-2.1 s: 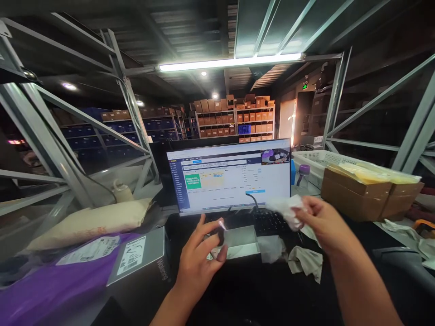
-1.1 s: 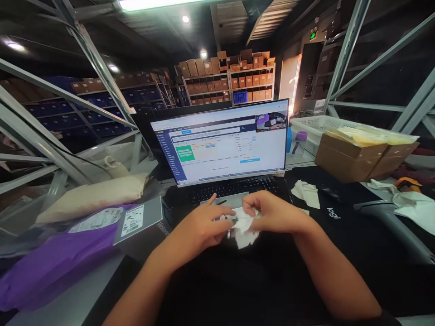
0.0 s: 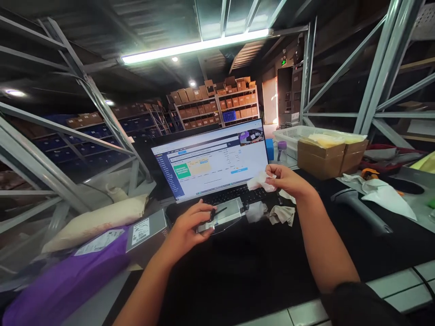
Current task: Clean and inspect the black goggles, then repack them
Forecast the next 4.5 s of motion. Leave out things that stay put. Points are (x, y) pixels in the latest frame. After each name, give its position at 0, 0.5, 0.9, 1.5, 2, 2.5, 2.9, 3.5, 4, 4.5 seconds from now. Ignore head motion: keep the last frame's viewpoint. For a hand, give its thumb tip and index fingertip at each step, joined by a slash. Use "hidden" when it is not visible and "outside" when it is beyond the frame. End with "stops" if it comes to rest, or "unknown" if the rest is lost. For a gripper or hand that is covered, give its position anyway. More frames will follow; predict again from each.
black goggles with clear lens: (229, 222) (234, 219) (226, 193) (227, 197) (224, 200) (228, 202) (224, 201) (230, 200) (227, 201) (223, 201)
small crumpled white wipe: (262, 182) (274, 179) (265, 170) (237, 190) (230, 198) (239, 197) (231, 195) (238, 194) (235, 194) (225, 202)
left hand: (211, 226)/(211, 223) (219, 225)/(219, 227) (218, 204)/(217, 201) (220, 208)/(224, 205) (217, 209)/(219, 207) (218, 211)/(221, 209) (217, 209)/(218, 206) (225, 214)/(228, 210) (224, 213)/(226, 210) (220, 214)/(222, 211)
right hand: (263, 182)/(273, 178) (274, 178)/(286, 177) (267, 167)/(274, 174) (239, 183)/(255, 191) (231, 191)/(250, 198) (236, 191)/(256, 191) (230, 191)/(248, 202) (236, 184)/(255, 193) (233, 185)/(250, 195) (225, 196)/(246, 203)

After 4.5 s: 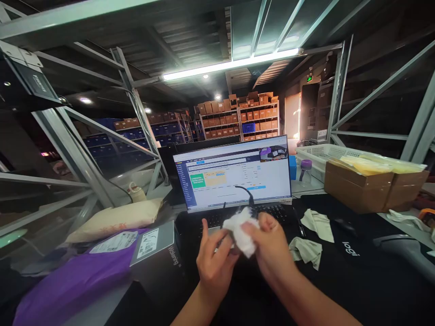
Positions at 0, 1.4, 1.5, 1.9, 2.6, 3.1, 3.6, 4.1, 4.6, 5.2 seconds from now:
black goggles with clear lens: (239, 226) (245, 225) (239, 224) (247, 227) (233, 218) (250, 249) (252, 256) (243, 246) (233, 214) (236, 211)
small crumpled white wipe: (242, 231) (253, 217) (239, 224) (258, 221) (249, 254) (327, 207) (278, 223) (258, 259) (235, 230) (235, 234)
left hand: (234, 241)/(237, 239) (238, 238)/(240, 235) (233, 237)/(235, 233) (238, 239)/(242, 235) (222, 240)/(223, 237) (232, 255)/(232, 255) (232, 261)/(233, 262) (227, 248)/(233, 235) (237, 245)/(242, 253) (233, 243)/(234, 259)
right hand: (243, 224)/(267, 236) (252, 211)/(268, 222) (239, 223)/(258, 236) (255, 210)/(271, 219) (244, 250)/(269, 248) (326, 207)/(359, 222) (279, 223)/(300, 224) (259, 253)/(277, 240) (237, 235)/(262, 244) (238, 239)/(263, 243)

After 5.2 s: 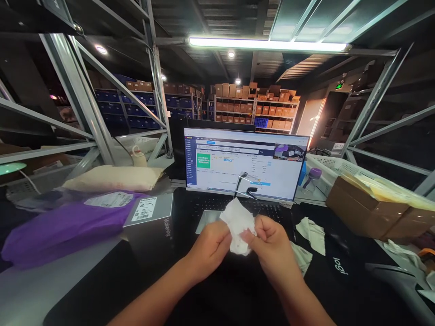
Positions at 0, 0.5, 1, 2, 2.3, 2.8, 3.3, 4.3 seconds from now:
black goggles with clear lens: (241, 201) (249, 216) (242, 201) (241, 207) (238, 208) (239, 209) (233, 205) (248, 211)
small crumpled white wipe: (238, 225) (262, 224) (238, 221) (282, 212) (260, 221) (246, 225) (235, 227) (267, 215)
left hand: (232, 232)/(229, 247) (246, 250)/(231, 264) (232, 232)/(227, 251) (228, 233)/(229, 251) (226, 232)/(230, 250) (229, 231)/(225, 255) (225, 229)/(219, 246) (238, 239)/(223, 253)
right hand: (241, 230)/(266, 241) (265, 218)/(288, 227) (240, 227)/(262, 253) (284, 212)/(291, 210) (259, 218)/(270, 214) (257, 218)/(257, 216) (237, 239)/(246, 232) (265, 208)/(266, 210)

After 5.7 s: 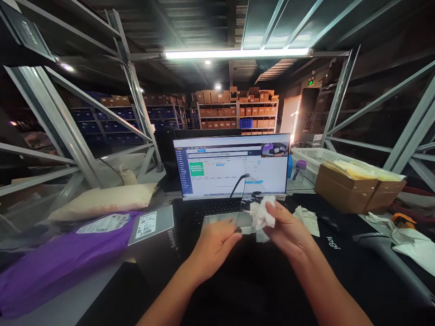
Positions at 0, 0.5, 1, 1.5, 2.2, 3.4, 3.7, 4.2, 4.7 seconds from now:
black goggles with clear lens: (246, 208) (240, 211) (222, 214) (228, 214) (236, 213) (237, 218) (233, 215) (232, 215) (238, 224)
small crumpled white wipe: (262, 214) (253, 218) (229, 232) (241, 220) (246, 218) (267, 197) (219, 228) (231, 220) (271, 213)
left hand: (238, 231)/(233, 248) (234, 232)/(220, 195) (219, 224)/(215, 201) (225, 226)/(221, 201) (226, 229)/(228, 203) (224, 231)/(232, 207) (222, 227)/(229, 205) (223, 229)/(231, 207) (223, 235)/(231, 205)
right hand: (264, 202)/(263, 205) (243, 217)/(261, 228) (230, 237)/(242, 245) (242, 218)/(250, 222) (247, 217)/(257, 220) (272, 206)/(275, 200) (238, 236)/(216, 221) (247, 228)/(224, 217) (274, 211)/(268, 203)

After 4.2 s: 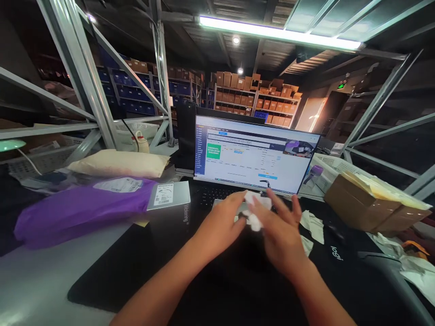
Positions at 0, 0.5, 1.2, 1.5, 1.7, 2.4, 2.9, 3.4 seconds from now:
black goggles with clear lens: (253, 205) (260, 214) (265, 224) (264, 224) (265, 224) (269, 222) (261, 213) (245, 197)
small crumpled white wipe: (256, 209) (295, 212) (266, 221) (262, 217) (262, 213) (269, 209) (258, 211) (282, 198)
left hand: (242, 216)/(253, 196) (242, 222)/(256, 195) (251, 234)/(263, 197) (250, 233)/(261, 196) (252, 232)/(261, 195) (253, 233)/(260, 196) (249, 222)/(254, 194) (235, 207)/(237, 179)
right hand: (269, 221)/(253, 205) (300, 210)/(292, 201) (267, 228)/(264, 216) (263, 222)/(261, 210) (263, 218)/(261, 205) (272, 213)/(269, 204) (259, 214)/(257, 204) (291, 201)/(286, 193)

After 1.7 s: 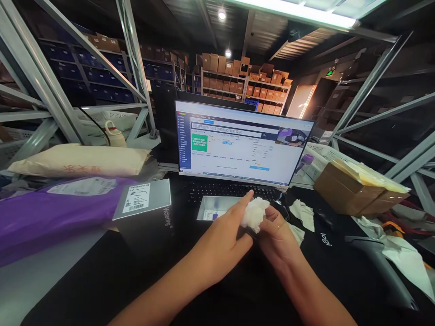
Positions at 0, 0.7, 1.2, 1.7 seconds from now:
black goggles with clear lens: (258, 225) (262, 221) (253, 211) (235, 195)
small crumpled white wipe: (254, 214) (263, 208) (249, 210) (276, 194)
left hand: (243, 234)/(253, 191) (245, 235)/(251, 192) (240, 222)/(245, 190) (223, 208)/(224, 175)
right hand: (256, 220)/(253, 204) (266, 213)/(262, 202) (251, 214)/(248, 202) (286, 197)/(281, 187)

